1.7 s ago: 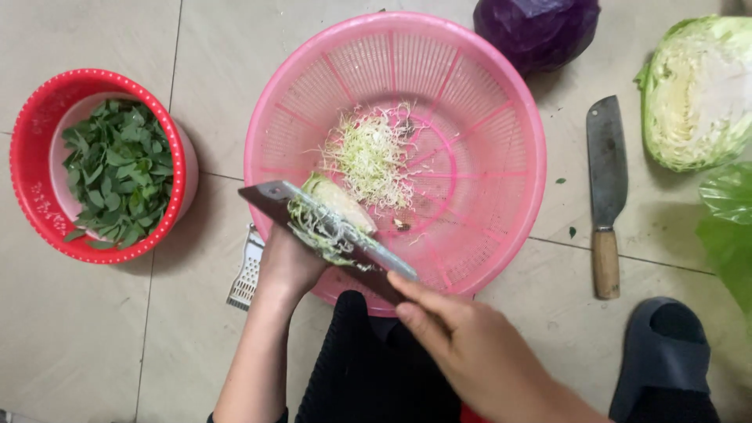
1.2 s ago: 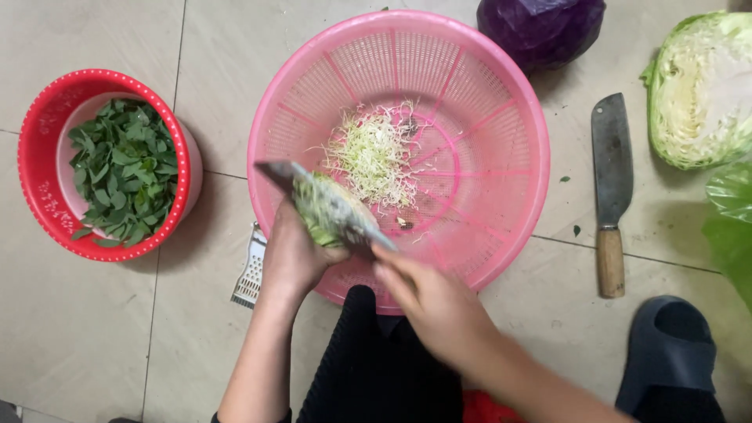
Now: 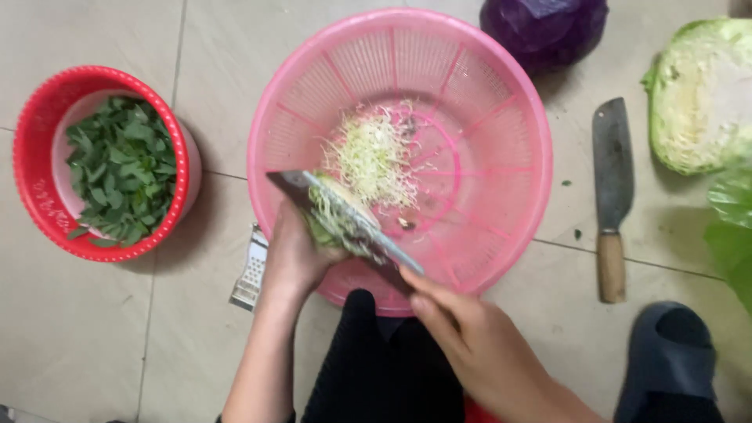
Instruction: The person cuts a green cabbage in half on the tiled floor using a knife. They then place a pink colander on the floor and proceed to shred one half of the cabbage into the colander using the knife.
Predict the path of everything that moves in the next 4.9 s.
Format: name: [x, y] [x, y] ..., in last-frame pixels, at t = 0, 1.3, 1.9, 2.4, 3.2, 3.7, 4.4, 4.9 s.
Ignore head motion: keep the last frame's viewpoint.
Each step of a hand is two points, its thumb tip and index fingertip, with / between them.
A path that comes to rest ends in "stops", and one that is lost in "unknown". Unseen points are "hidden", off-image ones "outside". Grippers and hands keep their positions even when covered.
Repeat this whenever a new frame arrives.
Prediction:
shredding knife with slicing guard: [353, 233] [351, 202] [345, 201] [331, 209] [334, 210] [344, 184] [406, 139] [358, 194]
left hand: [354, 245]/[316, 183] [367, 245]/[304, 179] [358, 247]/[321, 188] [361, 244]/[320, 192] [368, 246]/[305, 181] [368, 245]/[304, 179] [376, 255]/[318, 177] [376, 248]/[308, 181]
right hand: [412, 297]/[399, 265] [390, 238]/[379, 227] [390, 258]/[385, 237] [386, 266]/[376, 244] [391, 270]/[377, 250] [386, 224]/[375, 214] [436, 180]/[429, 194] [420, 270]/[409, 240]

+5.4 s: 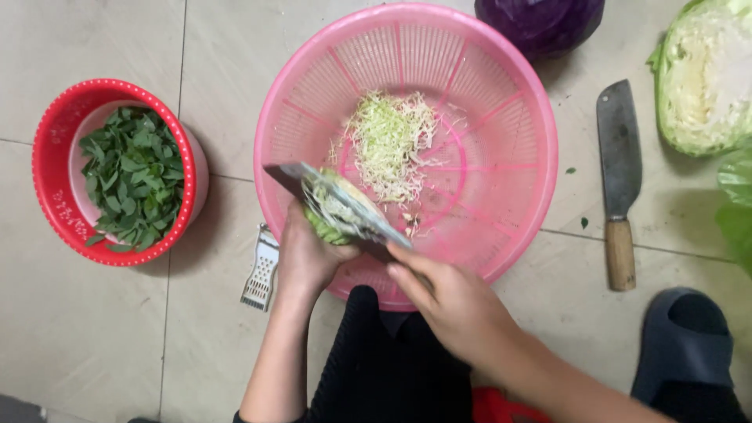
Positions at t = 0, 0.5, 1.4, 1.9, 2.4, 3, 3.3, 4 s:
shredding knife with slicing guard: [345, 214] [365, 196] [349, 187] [344, 218] [344, 189] [344, 209] [350, 194] [346, 206]
left hand: [369, 251]/[314, 195] [373, 250]/[312, 192] [373, 246]/[316, 193] [377, 243]/[323, 188] [377, 238]/[322, 185] [375, 239]/[325, 181] [372, 243]/[330, 189] [375, 247]/[318, 191]
right hand: [395, 267]/[384, 246] [397, 231]/[389, 219] [392, 233]/[383, 221] [406, 274]/[392, 249] [387, 243]/[383, 236] [402, 261]/[387, 248] [387, 249]/[385, 229] [393, 258]/[384, 241]

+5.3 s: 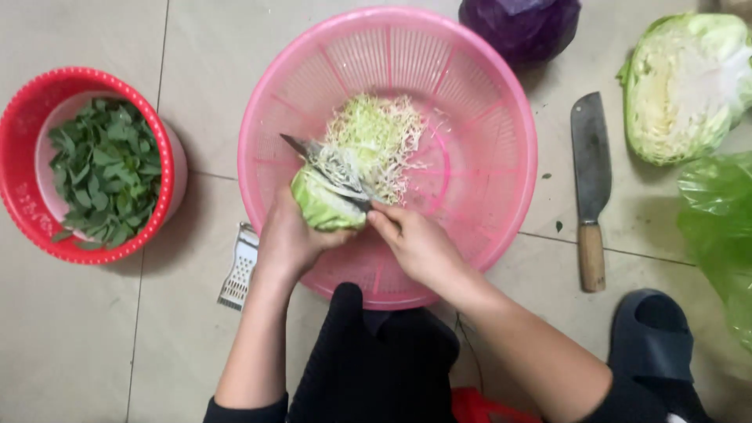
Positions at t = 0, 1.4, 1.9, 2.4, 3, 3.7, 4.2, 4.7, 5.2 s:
green cabbage half: [325, 200] [322, 205] [322, 203] [319, 197] [330, 197] [338, 207] [341, 207] [331, 200] [328, 205]
shredding knife with slicing guard: [336, 179] [335, 193] [327, 189] [325, 181] [354, 187] [342, 190] [358, 186] [350, 191] [349, 192]
left hand: [363, 234]/[308, 176] [353, 236]/[307, 176] [360, 236]/[309, 177] [358, 233]/[304, 183] [364, 230]/[320, 175] [367, 238]/[329, 183] [373, 243]/[314, 177] [375, 235]/[319, 184] [375, 237]/[318, 173]
right hand: [375, 213]/[368, 205] [375, 251]/[374, 227] [373, 249]/[368, 226] [368, 230]/[361, 215] [391, 254]/[394, 219] [384, 252]/[378, 229] [398, 226]/[387, 215] [396, 242]/[384, 226] [394, 243]/[383, 223]

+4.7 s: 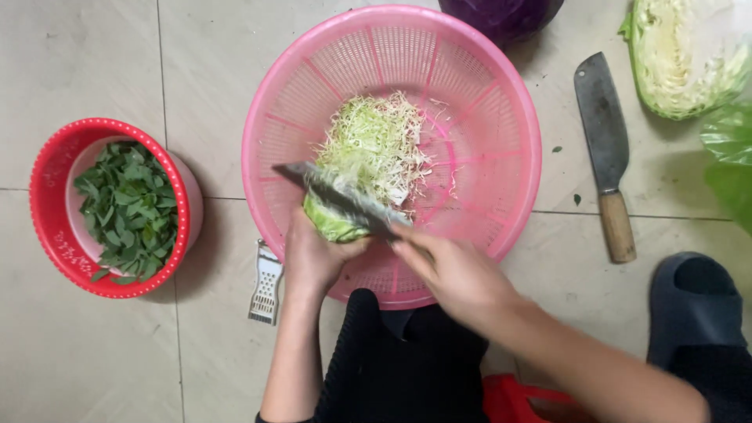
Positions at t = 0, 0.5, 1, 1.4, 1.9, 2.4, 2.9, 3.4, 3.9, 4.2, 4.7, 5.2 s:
green cabbage half: [336, 215] [334, 219] [330, 216] [337, 217] [331, 222] [362, 236] [363, 248] [335, 211] [319, 213] [316, 201] [330, 210] [325, 208]
shredding knife with slicing guard: [350, 204] [349, 206] [344, 213] [347, 202] [374, 172] [408, 153] [393, 116] [361, 145] [323, 210] [321, 230] [321, 195] [335, 258]
left hand: [384, 243]/[323, 201] [384, 245]/[321, 190] [382, 245]/[325, 203] [378, 248]/[320, 203] [365, 256]/[298, 197] [289, 329]/[307, 204] [277, 210]/[342, 183] [280, 202]/[330, 184] [275, 194]/[317, 187] [281, 193]/[321, 188] [282, 192]/[322, 187] [287, 194]/[323, 190]
right hand: [401, 249]/[390, 234] [400, 250]/[388, 231] [406, 266]/[393, 245] [397, 242]/[386, 228] [413, 225]/[406, 216] [429, 210]/[431, 222] [420, 207]/[426, 193] [439, 234]/[431, 196] [411, 276]/[395, 238] [408, 290]/[393, 250] [391, 253]/[383, 225] [421, 314]/[406, 270]

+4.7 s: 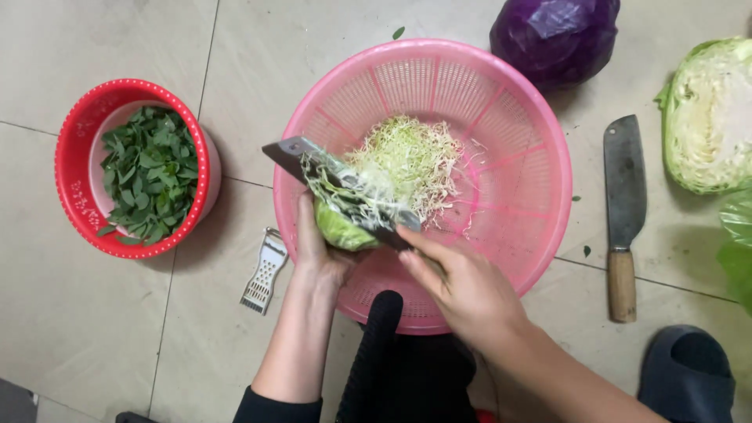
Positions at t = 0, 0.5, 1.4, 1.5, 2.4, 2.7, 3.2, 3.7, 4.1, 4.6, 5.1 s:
green cabbage half: [353, 213] [349, 209] [351, 221] [347, 208] [338, 223] [353, 234] [340, 216] [343, 199] [340, 216] [353, 229] [343, 212]
shredding knife with slicing guard: [350, 196] [352, 260] [369, 199] [352, 247] [353, 194] [378, 186] [352, 210] [353, 229] [349, 220] [380, 187] [351, 205]
left hand: [311, 186]/[348, 188] [316, 189]/[349, 191] [317, 183]/[361, 191] [313, 180]/[356, 187] [307, 196]/[346, 191] [309, 185]/[353, 189] [314, 188]/[353, 190] [296, 178]/[340, 178] [299, 186]/[346, 188] [313, 202]/[355, 188] [302, 187]/[341, 186]
right hand: [409, 267]/[403, 237] [427, 332]/[419, 286] [427, 269]/[415, 239] [425, 315]/[416, 271] [404, 258]/[399, 230] [423, 241]/[411, 220] [409, 280]/[403, 243] [425, 303]/[417, 260] [405, 281]/[401, 247] [414, 243]/[412, 220] [402, 277]/[399, 243]

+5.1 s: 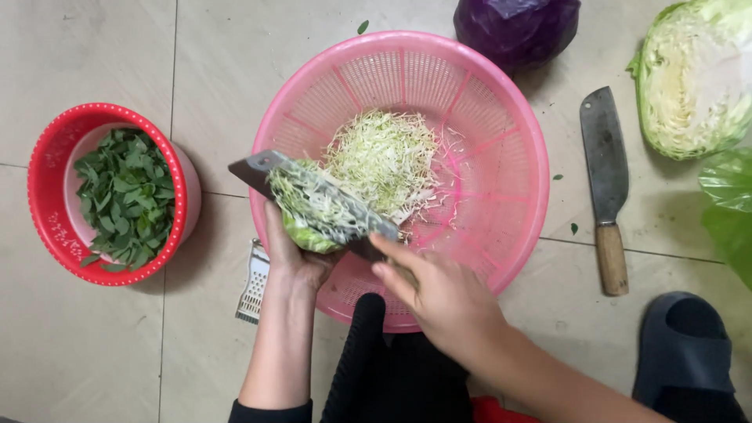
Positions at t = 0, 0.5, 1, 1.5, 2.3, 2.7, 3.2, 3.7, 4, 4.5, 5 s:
green cabbage half: [320, 214] [312, 218] [333, 233] [325, 213] [325, 207] [331, 225] [325, 216] [361, 265] [375, 257] [321, 203] [321, 198]
shredding knife with slicing guard: [323, 207] [332, 201] [355, 188] [335, 260] [324, 244] [342, 198] [390, 170] [394, 123] [368, 98] [341, 228] [330, 249]
left hand: [274, 193]/[315, 187] [274, 193]/[314, 189] [284, 197]/[335, 197] [277, 195]/[322, 187] [286, 192]/[323, 186] [288, 200]/[331, 193] [271, 199]/[313, 181] [251, 263]/[307, 180] [270, 225]/[322, 179] [281, 213]/[318, 186] [269, 203]/[313, 180]
right hand: [382, 275]/[377, 240] [388, 269]/[381, 240] [403, 229]/[393, 213] [420, 334]/[407, 286] [402, 320]/[390, 276] [397, 264]/[390, 236] [433, 221]/[421, 212] [415, 238]/[416, 205] [414, 218]/[417, 155] [434, 307]/[420, 262] [418, 322]/[404, 274]

